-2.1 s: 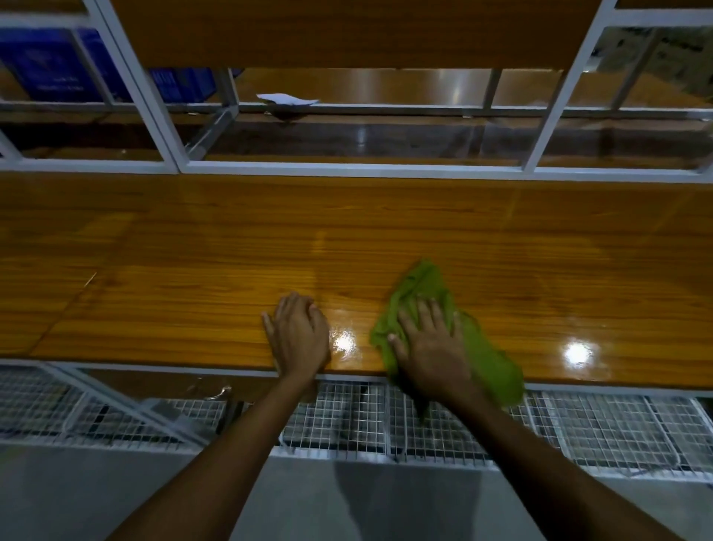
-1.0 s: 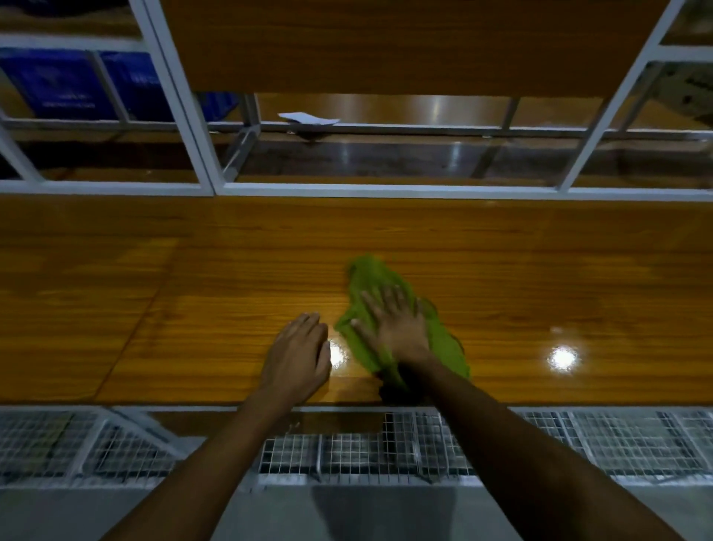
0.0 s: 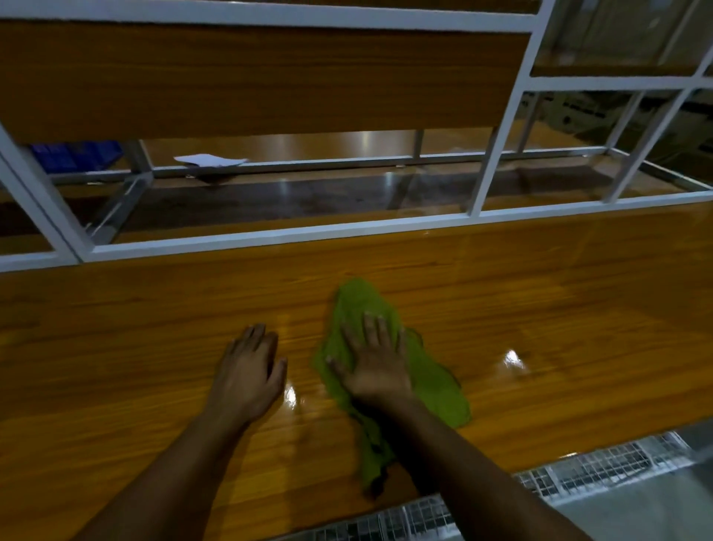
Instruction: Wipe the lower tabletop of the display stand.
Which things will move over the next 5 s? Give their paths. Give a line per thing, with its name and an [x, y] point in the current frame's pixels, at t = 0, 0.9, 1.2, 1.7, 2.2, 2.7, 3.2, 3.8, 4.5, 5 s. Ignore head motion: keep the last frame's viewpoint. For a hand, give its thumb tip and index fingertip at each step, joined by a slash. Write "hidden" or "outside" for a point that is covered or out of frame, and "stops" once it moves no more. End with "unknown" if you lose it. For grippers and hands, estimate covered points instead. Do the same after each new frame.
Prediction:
green cloth: [384, 368] [413, 326] [466, 294] [393, 271] [431, 263] [324, 279] [279, 288] [285, 293] [427, 304] [362, 315]
left hand: [284, 355]/[274, 331] [324, 291]/[312, 272] [325, 290]/[312, 271] [333, 273]/[316, 256] [329, 273]/[314, 257] [259, 284]/[253, 268] [222, 293]/[213, 280] [200, 319]/[197, 300] [286, 326]/[275, 307] [231, 362]/[225, 338]
right hand: [333, 356]/[348, 318] [371, 314]/[381, 284] [429, 268]/[450, 254] [355, 257]/[365, 237] [391, 243]/[414, 230] [283, 260]/[302, 242] [243, 280]/[257, 257] [231, 281]/[253, 260] [396, 290]/[410, 270] [307, 303]/[326, 279]

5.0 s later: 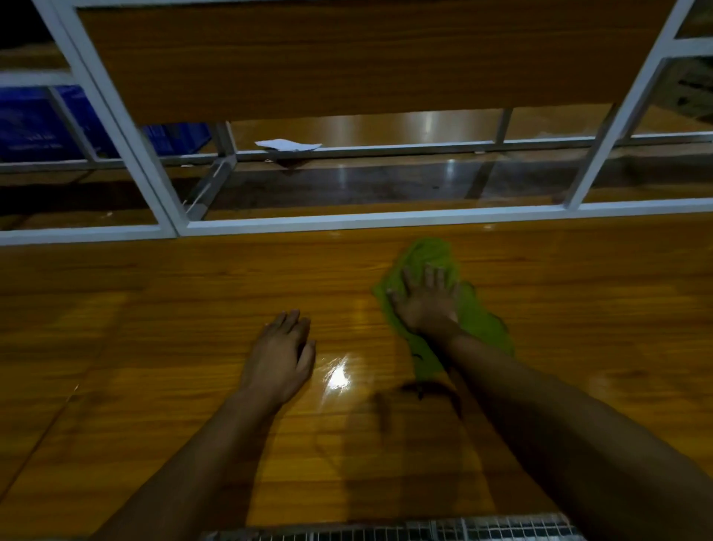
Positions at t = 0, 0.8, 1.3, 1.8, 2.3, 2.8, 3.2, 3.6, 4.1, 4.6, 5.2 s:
green cloth: [440, 308] [478, 394] [304, 433] [423, 435] [273, 458] [156, 465] [105, 468] [169, 451] [160, 432] [228, 437] [243, 378]
left hand: [312, 342]/[304, 318] [268, 404]/[263, 368] [196, 429]/[201, 390] [195, 437]/[197, 396] [133, 452]/[151, 408] [74, 446]/[107, 399] [14, 429]/[57, 391] [45, 433]/[78, 397] [84, 402]/[106, 372] [101, 387]/[114, 360] [124, 356]/[138, 333]
right hand: [384, 291]/[403, 268] [417, 362]/[445, 332] [234, 432]/[264, 379] [352, 407]/[383, 365] [198, 456]/[232, 397] [70, 481]/[124, 413] [7, 493]/[54, 414] [102, 444]/[149, 387] [82, 422]/[120, 374] [173, 418]/[219, 370] [194, 358]/[229, 321]

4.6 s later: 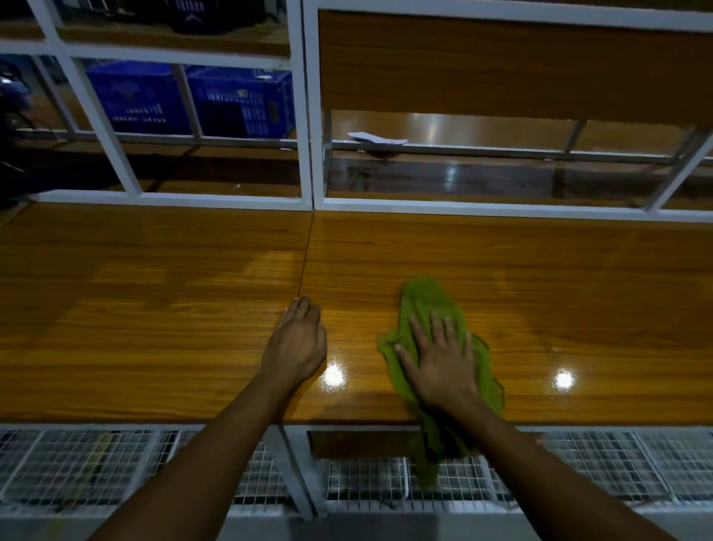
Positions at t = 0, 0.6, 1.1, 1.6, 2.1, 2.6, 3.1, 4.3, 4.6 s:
green cloth: [440, 363] [422, 324] [360, 303] [361, 292] [354, 264] [382, 247] [446, 250] [557, 260] [485, 259]
left hand: [319, 321]/[317, 302] [326, 300]/[323, 284] [308, 267]/[310, 256] [316, 266]/[315, 253] [318, 251]/[318, 242] [332, 255]/[323, 239] [352, 241]/[339, 228] [377, 239]/[370, 251] [350, 256]/[351, 248]
right hand: [397, 345]/[415, 314] [386, 305]/[399, 280] [315, 286]/[320, 264] [318, 277]/[321, 256] [315, 242]/[324, 225] [358, 231]/[368, 215] [411, 226]/[433, 216] [524, 240]/[541, 231] [445, 236]/[461, 225]

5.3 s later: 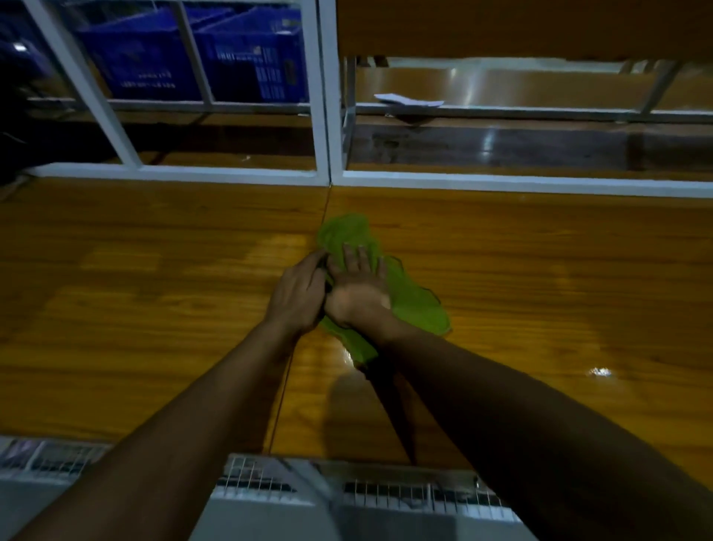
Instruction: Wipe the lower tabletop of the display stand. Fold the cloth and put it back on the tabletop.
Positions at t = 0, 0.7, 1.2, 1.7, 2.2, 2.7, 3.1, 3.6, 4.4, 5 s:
green cloth: [373, 288] [471, 412] [610, 412] [388, 348] [382, 246] [514, 232] [514, 273] outside outside outside
left hand: [325, 281]/[325, 272] [347, 359]/[339, 331] [350, 360]/[342, 329] [341, 303]/[334, 272] [358, 228]/[348, 215] [391, 227]/[382, 215] [419, 259]/[405, 247] [640, 394]/[595, 367] outside outside
right hand: [320, 286]/[330, 252] [423, 420]/[421, 361] [527, 373]/[544, 327] [334, 335]/[335, 288] [344, 223]/[350, 199] [490, 208]/[506, 194] [467, 257]/[477, 232] [695, 409]/[638, 359] outside outside

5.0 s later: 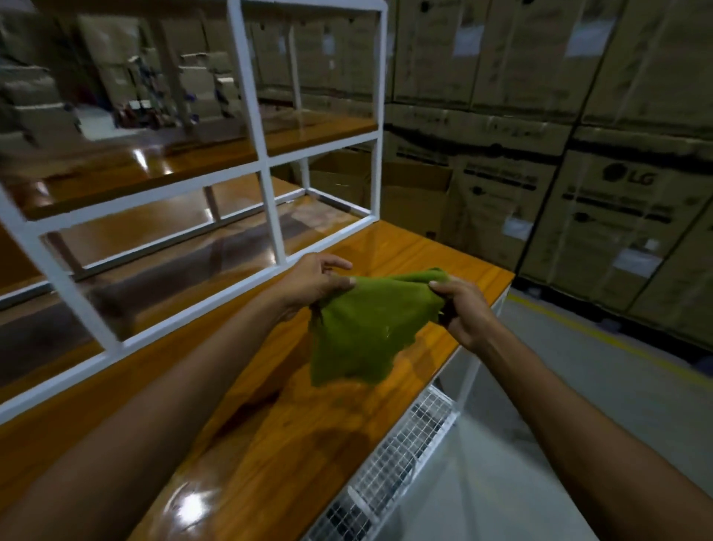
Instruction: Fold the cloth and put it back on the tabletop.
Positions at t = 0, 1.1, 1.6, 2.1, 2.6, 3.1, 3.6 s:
green cloth: [370, 323] [441, 269] [423, 265] [420, 264] [418, 257] [422, 258] [441, 254]
left hand: [359, 280]/[357, 267] [429, 307]/[430, 304] [395, 252]/[387, 246] [409, 288]/[404, 291] [388, 248]/[383, 247] [400, 255]/[396, 256] [433, 249]/[426, 245]
right hand: [432, 285]/[425, 277] [485, 284]/[488, 292] [437, 237]/[439, 238] [459, 280]/[453, 280] [439, 236]/[436, 232] [448, 263]/[441, 262] [459, 255]/[449, 248]

